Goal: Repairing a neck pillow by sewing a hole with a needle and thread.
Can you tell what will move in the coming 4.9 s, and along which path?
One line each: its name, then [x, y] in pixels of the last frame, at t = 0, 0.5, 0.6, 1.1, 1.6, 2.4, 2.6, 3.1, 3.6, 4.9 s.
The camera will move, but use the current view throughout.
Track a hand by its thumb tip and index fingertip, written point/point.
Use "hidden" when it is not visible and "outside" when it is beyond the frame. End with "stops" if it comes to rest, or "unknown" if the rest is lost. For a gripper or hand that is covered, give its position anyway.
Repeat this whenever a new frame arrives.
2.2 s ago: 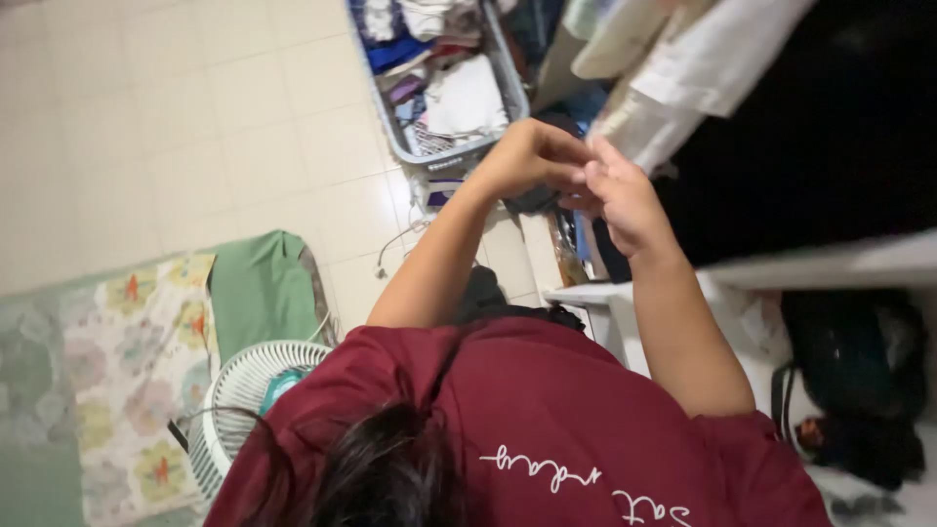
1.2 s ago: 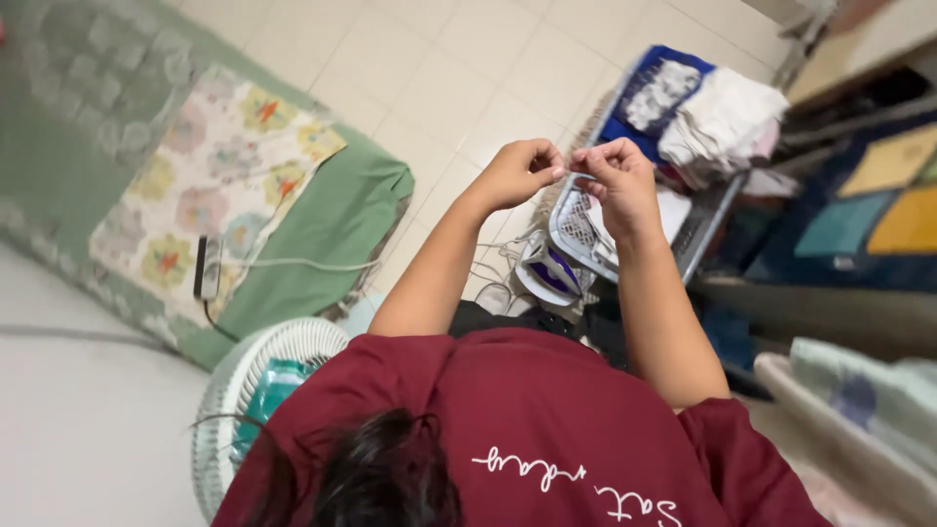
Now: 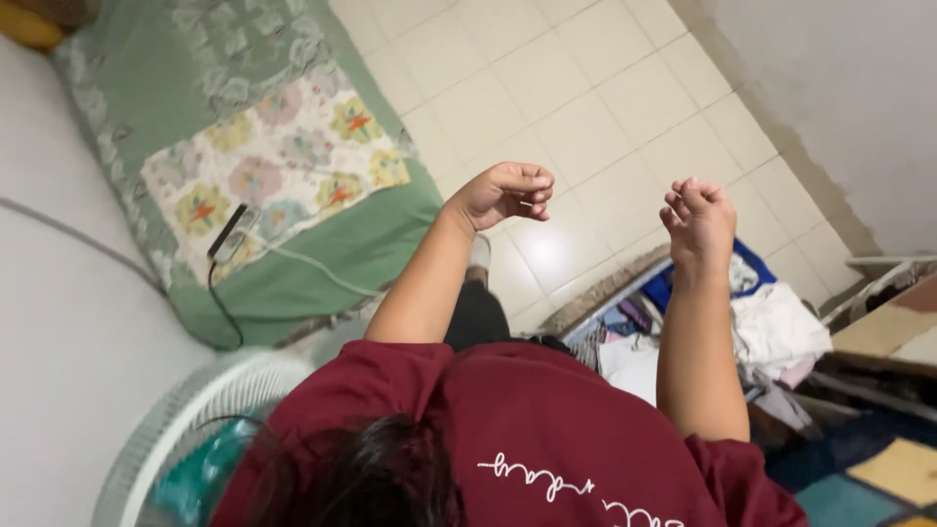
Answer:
sewing needle with thread: [674, 214] [651, 8] outside outside hidden hidden hidden hidden hidden hidden
left hand: [542, 176]/[544, 186] outside outside outside outside outside outside outside outside outside
right hand: [692, 177]/[695, 183] outside outside outside outside outside outside outside outside outside

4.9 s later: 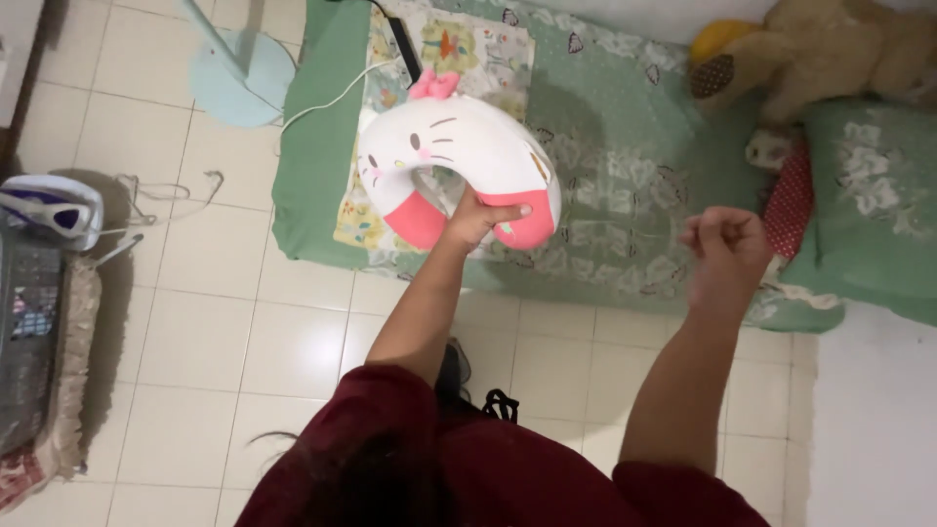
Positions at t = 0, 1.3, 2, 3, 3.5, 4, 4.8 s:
white and pink Hello Kitty neck pillow: [466, 154] [426, 233] [487, 176] [481, 243] [464, 256] [443, 289] [445, 301]
left hand: [526, 212]/[512, 169] [542, 256]/[553, 207] [542, 175]/[536, 121] [529, 283]/[535, 182] [523, 284]/[530, 197] [513, 217]/[513, 200] [529, 259]/[527, 203]
right hand: [708, 214]/[715, 217] [604, 223]/[609, 236] [594, 271]/[598, 287] [614, 246]/[603, 249] [562, 212]/[569, 209] [527, 244]/[525, 243] [539, 267]/[546, 263]

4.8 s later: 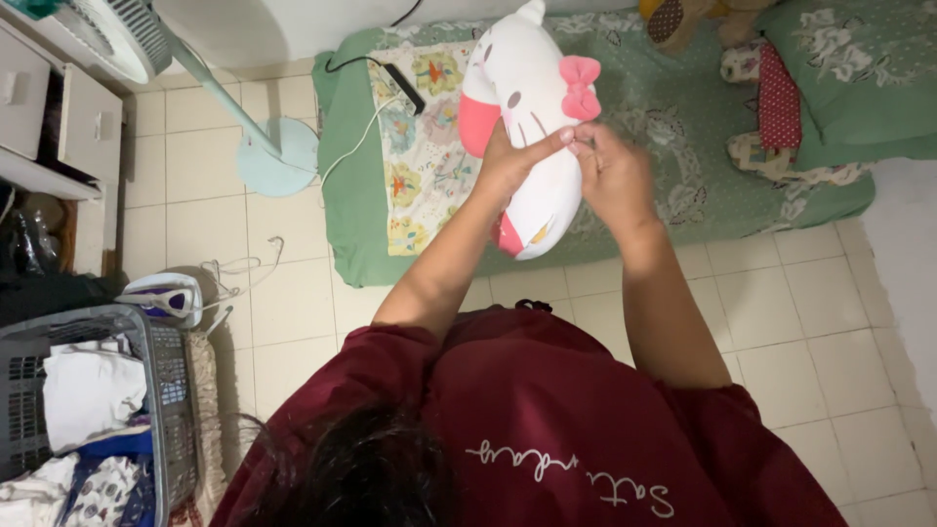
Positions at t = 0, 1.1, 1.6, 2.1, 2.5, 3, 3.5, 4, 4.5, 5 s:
white and pink Hello Kitty neck pillow: [527, 124] [543, 136] [559, 135] [559, 163] [559, 192] [545, 220] [539, 222] [536, 229] [537, 232] [563, 214]
left hand: [566, 135]/[551, 108] [569, 146]/[546, 105] [574, 153]/[550, 116] [574, 132]/[544, 108] [570, 171]/[568, 140] [585, 157]/[559, 175] [554, 182]/[576, 169] [557, 181]/[561, 177] [565, 206]/[559, 190] [558, 194]/[547, 191]
right hand: [575, 142]/[579, 136] [595, 130]/[597, 124] [601, 134]/[600, 132] [601, 126]/[600, 123] [574, 158]/[569, 150] [564, 189]/[562, 183] [556, 188]/[554, 185] [565, 180]/[568, 184] [569, 186]/[571, 188] [629, 152]/[629, 150]

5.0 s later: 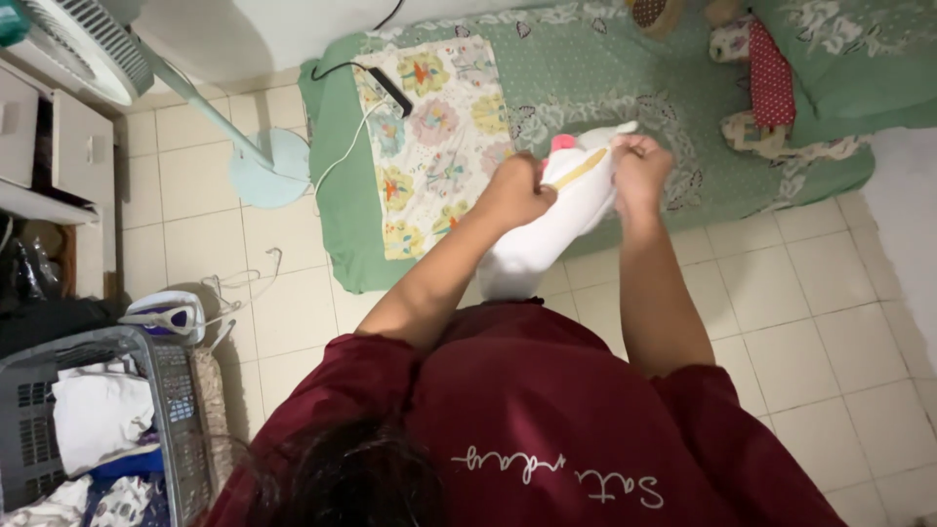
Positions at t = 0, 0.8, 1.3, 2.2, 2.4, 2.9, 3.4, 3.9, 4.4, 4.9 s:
white and pink Hello Kitty neck pillow: [553, 208] [547, 180] [517, 188] [551, 213] [539, 224] [496, 193] [434, 149] [483, 171] [488, 170] [499, 161]
yellow foam pillow insert: [577, 170] [565, 164] [531, 196] [549, 223] [554, 228] [510, 204] [446, 168] [466, 208] [480, 204] [504, 186]
left hand: [546, 189]/[535, 186] [521, 151]/[534, 132] [500, 154]/[473, 117] [532, 168]/[545, 144] [528, 177]/[533, 165] [464, 150]/[470, 133] [371, 133]/[366, 113] [426, 120]/[426, 102] [424, 124]/[426, 108] [481, 153]/[483, 138]
right hand: [616, 141]/[616, 140] [616, 160]/[623, 147] [549, 176]/[546, 173] [562, 170]/[569, 167] [557, 190]/[564, 185] [583, 198]/[556, 192] [668, 149]/[674, 137] [549, 216]/[543, 207] [599, 188]/[614, 143] [514, 186]/[499, 155]

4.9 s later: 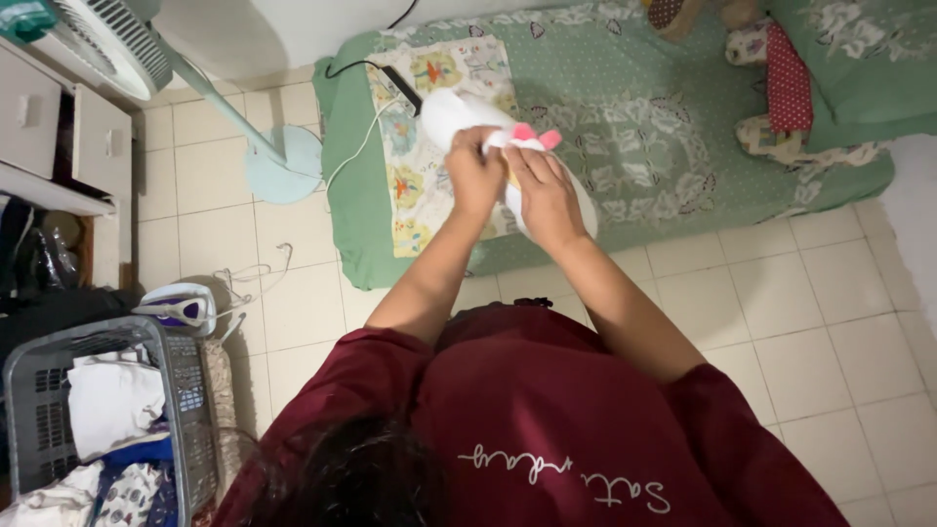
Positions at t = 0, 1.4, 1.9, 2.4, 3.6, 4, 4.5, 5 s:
white and pink Hello Kitty neck pillow: [509, 154] [527, 210] [545, 154] [530, 192] [508, 191] [510, 215] [523, 206] [511, 204]
yellow foam pillow insert: [514, 179] [521, 203] [544, 174] [528, 178] [534, 218] [547, 226] [588, 213] [530, 222]
left hand: [492, 145]/[494, 131] [496, 151]/[503, 135] [521, 158]/[522, 130] [496, 142]/[495, 126] [518, 173]/[513, 142] [505, 179]/[512, 171] [515, 171]/[516, 168] [513, 177]/[512, 170]
right hand: [524, 178]/[510, 147] [530, 223]/[531, 209] [534, 184]/[547, 152] [549, 184]/[543, 171] [543, 198]/[536, 180] [553, 211]/[552, 188] [550, 207]/[551, 164] [535, 233]/[527, 201]

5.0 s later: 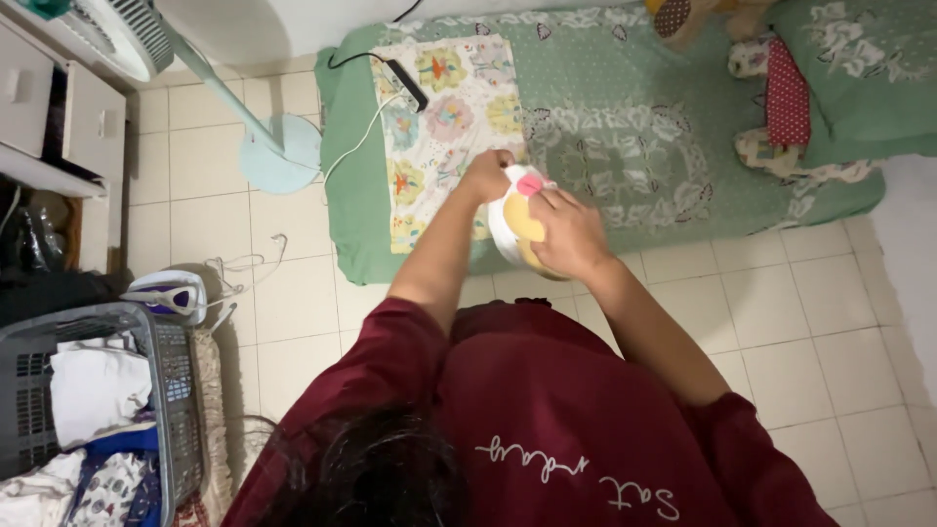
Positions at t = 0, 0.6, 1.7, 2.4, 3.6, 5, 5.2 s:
white and pink Hello Kitty neck pillow: [512, 208] [533, 185] [429, 178] [500, 151] [519, 174] [508, 177] [511, 178]
yellow foam pillow insert: [531, 227] [577, 208] [532, 194] [570, 171] [567, 220] [555, 214] [557, 215]
left hand: [515, 180]/[513, 173] [514, 136]/[511, 133] [507, 161]/[486, 153] [514, 137]/[530, 132] [532, 164]/[520, 145] [527, 174]/[520, 162] [528, 177]/[525, 166]
right hand: [536, 238]/[530, 205] [540, 213]/[536, 195] [557, 218]/[567, 175] [522, 268]/[503, 256] [611, 186]/[614, 173] [586, 203]/[582, 187] [576, 210]/[578, 189]

